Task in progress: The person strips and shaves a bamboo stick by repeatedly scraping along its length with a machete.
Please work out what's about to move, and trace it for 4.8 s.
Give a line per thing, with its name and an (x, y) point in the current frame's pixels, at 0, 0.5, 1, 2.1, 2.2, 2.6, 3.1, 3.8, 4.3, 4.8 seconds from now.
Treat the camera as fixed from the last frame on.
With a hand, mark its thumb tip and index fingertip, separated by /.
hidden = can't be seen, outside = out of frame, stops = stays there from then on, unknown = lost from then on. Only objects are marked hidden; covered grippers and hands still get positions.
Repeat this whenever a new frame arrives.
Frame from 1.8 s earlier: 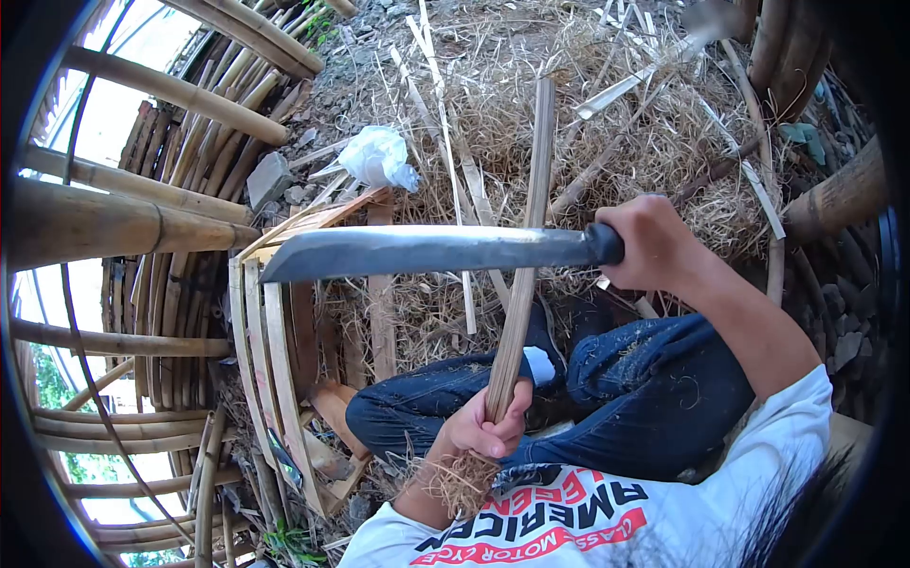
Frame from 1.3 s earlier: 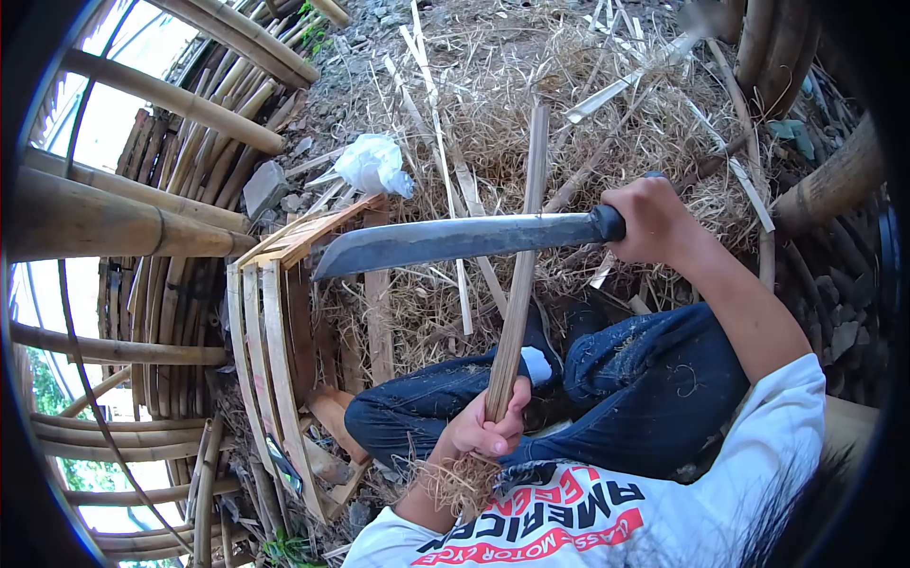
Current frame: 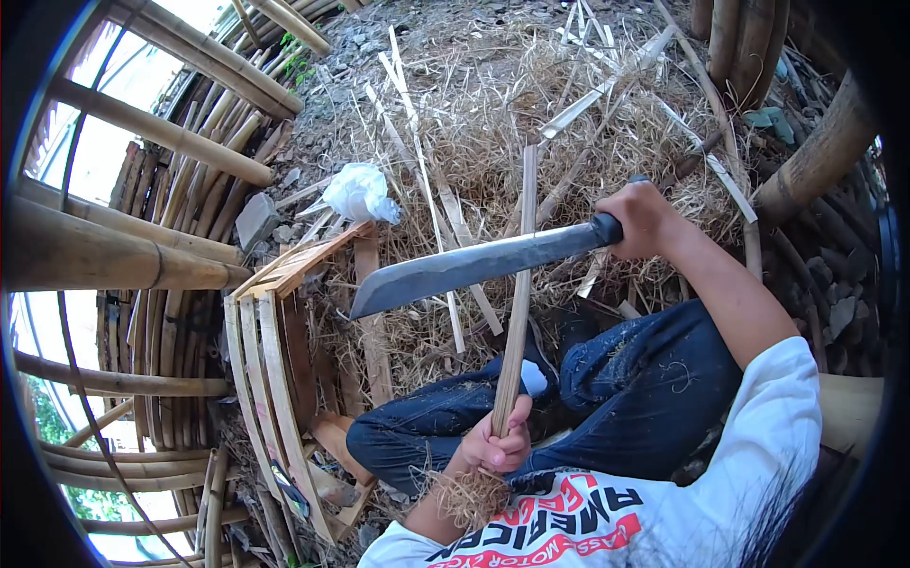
machete: (505, 257) (530, 187) (594, 144) (475, 340) (473, 340) (472, 339) (480, 326) (489, 302) (461, 299) (460, 307)
flat bamboo stick: (522, 291) (517, 320) (502, 312) (480, 266) (478, 269) (477, 274) (476, 276) (465, 283) (444, 279) (507, 269)
left hand: (502, 459)/(508, 422) (494, 472)/(504, 437) (477, 465)/(493, 434) (472, 473)/(474, 439) (468, 477)/(474, 442) (472, 477)/(474, 442) (470, 475)/(472, 439) (455, 481)/(462, 444) (437, 467)/(451, 435) (486, 470)/(490, 432)
right hand: (611, 239)/(610, 226) (627, 213)/(629, 206) (636, 203)/(643, 202) (576, 296)/(572, 273) (574, 294)/(570, 271) (577, 289)/(575, 266) (585, 277)/(583, 256) (598, 256)/(599, 238) (579, 274)/(579, 256) (570, 273)/(568, 255)

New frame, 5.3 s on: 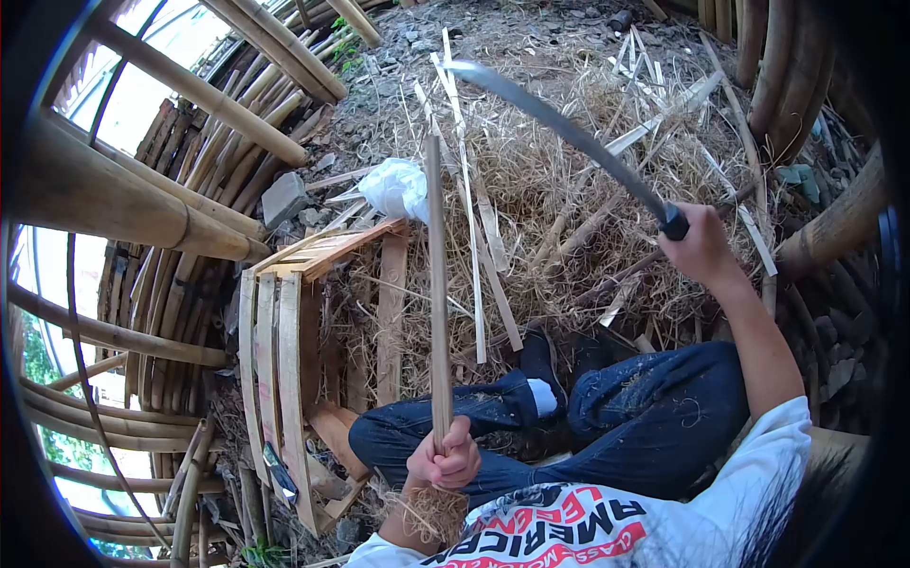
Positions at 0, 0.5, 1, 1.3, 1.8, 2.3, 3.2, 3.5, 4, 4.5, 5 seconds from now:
machete: (590, 143) (474, 363) (507, 291) (546, 227) (624, 129) (485, 310) (666, 142) (636, 133) (504, 279) (504, 356) (499, 357)
flat bamboo stick: (439, 288) (521, 286) (534, 297) (496, 318) (437, 333) (518, 310) (494, 320) (504, 306) (543, 292) stops
left hand: (430, 482)/(442, 447) (475, 486)/(491, 454) (489, 492)/(499, 457) (466, 500)/(473, 469) (432, 515)/(443, 484) (475, 490)/(489, 458) (460, 492)/(470, 465) (480, 474)/(480, 448) (541, 425)/(524, 420) (534, 404)/(515, 407) (524, 399)/(518, 402)
right hand: (663, 230)/(667, 227) (596, 326)/(595, 308) (629, 280)/(630, 265) (654, 246)/(657, 237) (683, 222)/(688, 219) (614, 314)/(617, 298) (684, 223)/(690, 230) (669, 227)/(679, 235) (591, 322)/(613, 303) (572, 369)/(601, 328) (572, 365)/(601, 322)

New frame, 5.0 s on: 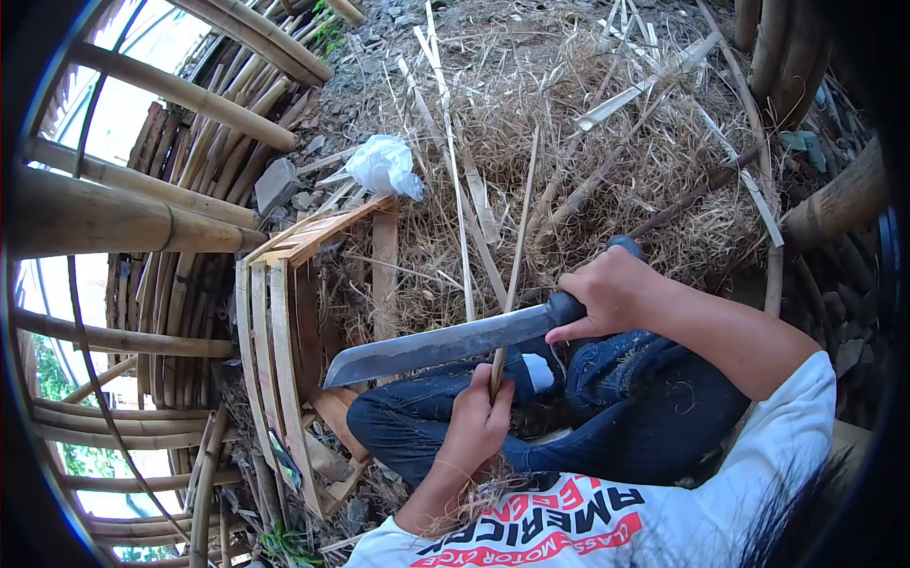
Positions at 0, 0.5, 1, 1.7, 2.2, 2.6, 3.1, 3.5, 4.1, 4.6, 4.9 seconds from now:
machete: (476, 337) (509, 241) (580, 136) (487, 345) (518, 196) (479, 322) (513, 198) (481, 324) (498, 273) (499, 289) (507, 241)
flat bamboo stick: (516, 267) (514, 288) (501, 283) (519, 268) (530, 282) (519, 268) (519, 279) (517, 268) (511, 269) (512, 278) (501, 291)
left hand: (506, 380)/(500, 382) (502, 399)/(494, 404) (485, 396)/(476, 401) (509, 371)/(502, 381) (509, 389)/(502, 397) (503, 376)/(499, 381) (503, 384)/(498, 389) (501, 377)/(497, 384) (499, 380)/(492, 385) (495, 392)/(489, 395) (490, 410)/(484, 415)
right hand: (553, 345)/(586, 297) (584, 269)/(623, 248) (627, 193)/(658, 218) (552, 346)/(585, 302) (585, 252)/(624, 237) (550, 331)/(587, 290) (586, 251)/(624, 233) (552, 328)/(591, 289) (570, 288)/(608, 256) (569, 298)/(606, 260) (579, 265)/(618, 238)

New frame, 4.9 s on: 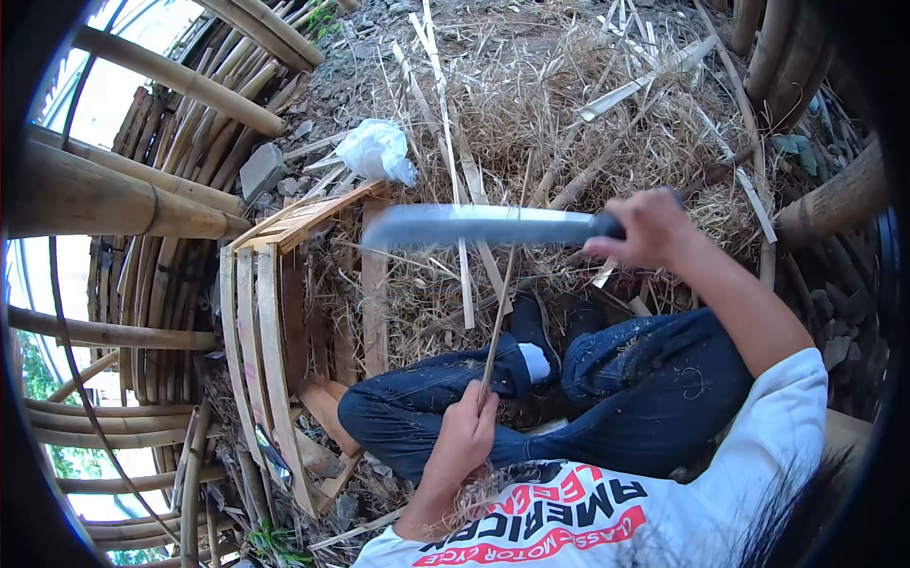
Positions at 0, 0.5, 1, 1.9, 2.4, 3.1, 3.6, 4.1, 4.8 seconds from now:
machete: (515, 226) (547, 182) (476, 236) (515, 256) (550, 173) (561, 166) (515, 258) (524, 229) (542, 208)
flat bamboo stick: (508, 277) (489, 270) (530, 249) (535, 261) (543, 286) (543, 287) (533, 265) (538, 265) (546, 277)
left hand: (497, 400)/(490, 406) (485, 386)/(481, 393) (515, 370)/(510, 378) (529, 391)/(513, 390) (532, 410)/(513, 413) (529, 411)/(510, 414) (527, 393)/(507, 390) (534, 396)/(516, 392) (536, 409)/(516, 407)
right hand: (589, 251)/(626, 226) (603, 215)/(643, 227) (589, 268)/(599, 242) (620, 247)/(621, 228) (651, 208)/(653, 197) (652, 206)/(656, 199) (617, 261)/(619, 244) (627, 243)/(630, 224) (642, 219)/(642, 209)

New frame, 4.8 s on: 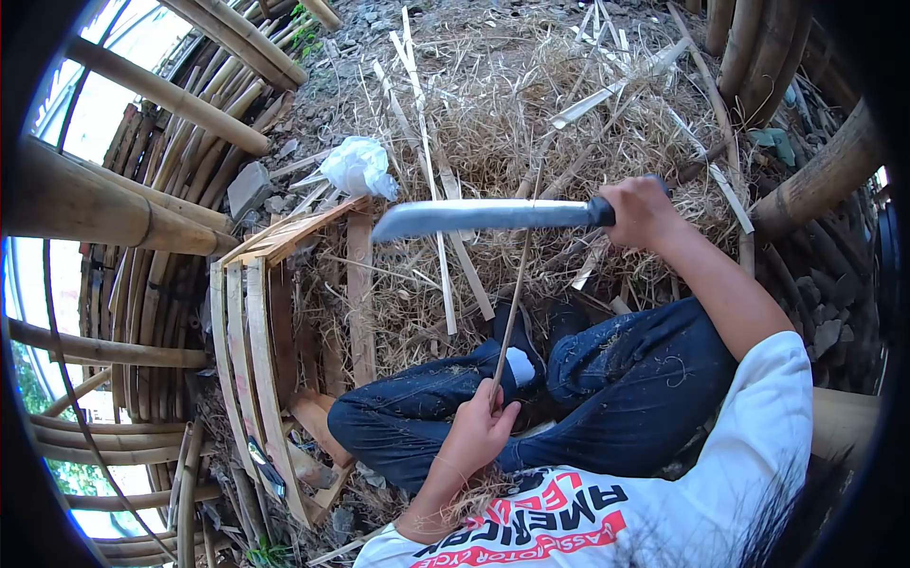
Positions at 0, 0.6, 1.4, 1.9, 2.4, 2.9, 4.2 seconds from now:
machete: (515, 213) (492, 297) (515, 194) (535, 143) (466, 299) (469, 324) (472, 299)
flat bamboo stick: (520, 277) (513, 279) (518, 283) (493, 267) (499, 253) (504, 263) (511, 276)
left hand: (518, 405)/(499, 404) (515, 403)/(497, 402) (514, 405)/(498, 403) (493, 379)/(476, 389) (496, 365)/(480, 370) (508, 366)/(492, 374) (504, 389)/(490, 391)
right hand: (612, 217)/(612, 208) (586, 269)/(584, 252) (610, 219)/(612, 206) (615, 205)/(619, 197) (568, 289)/(563, 267) (568, 303)/(564, 283) (573, 281)/(570, 262)

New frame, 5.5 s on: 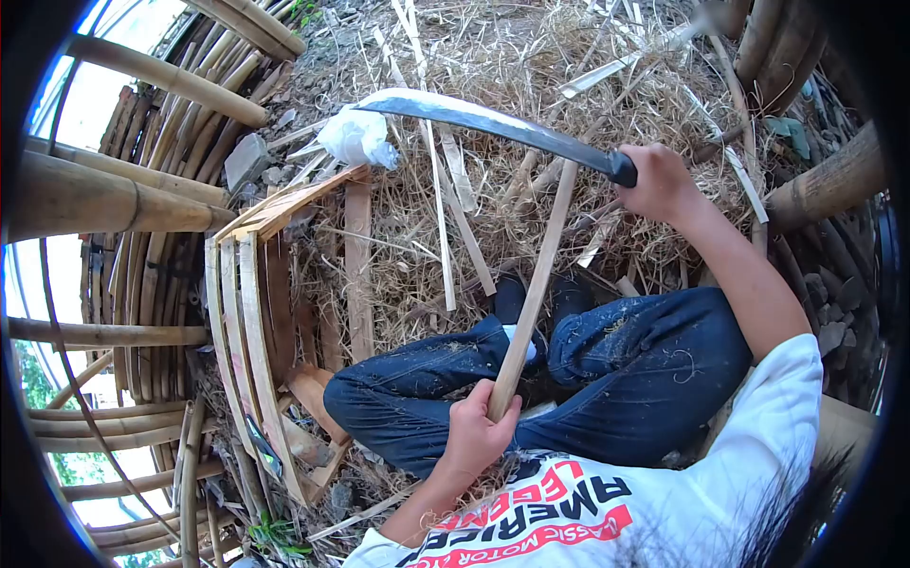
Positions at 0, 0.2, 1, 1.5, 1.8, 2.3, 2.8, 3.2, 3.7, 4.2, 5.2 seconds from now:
machete: (523, 132) (499, 207) (475, 297) (473, 275) (498, 206) (480, 229) (504, 175) (501, 171) (534, 170) (527, 142) (455, 285)
flat bamboo stick: (543, 273) (530, 267) (493, 244) (504, 257) (517, 266) (518, 265) (525, 276) (518, 276) (528, 276) (513, 272) (501, 258)
left hand: (518, 398)/(503, 399) (514, 391)/(499, 392) (494, 369)/(478, 369) (495, 380)/(477, 377) (501, 384)/(488, 380) (497, 399)/(485, 388) (500, 405)/(487, 393) (495, 405)/(485, 395) (502, 399)/(492, 390) (513, 378)/(496, 386) (494, 366)/(488, 373)
right hand: (624, 179)/(620, 168) (613, 217)/(611, 201) (583, 268)/(578, 249) (589, 257)/(585, 238) (605, 222)/(604, 208) (603, 224)/(601, 210) (617, 205)/(616, 192) (616, 196)/(613, 183) (630, 196)/(627, 183) (623, 194)/(622, 183) (539, 300)/(572, 258)

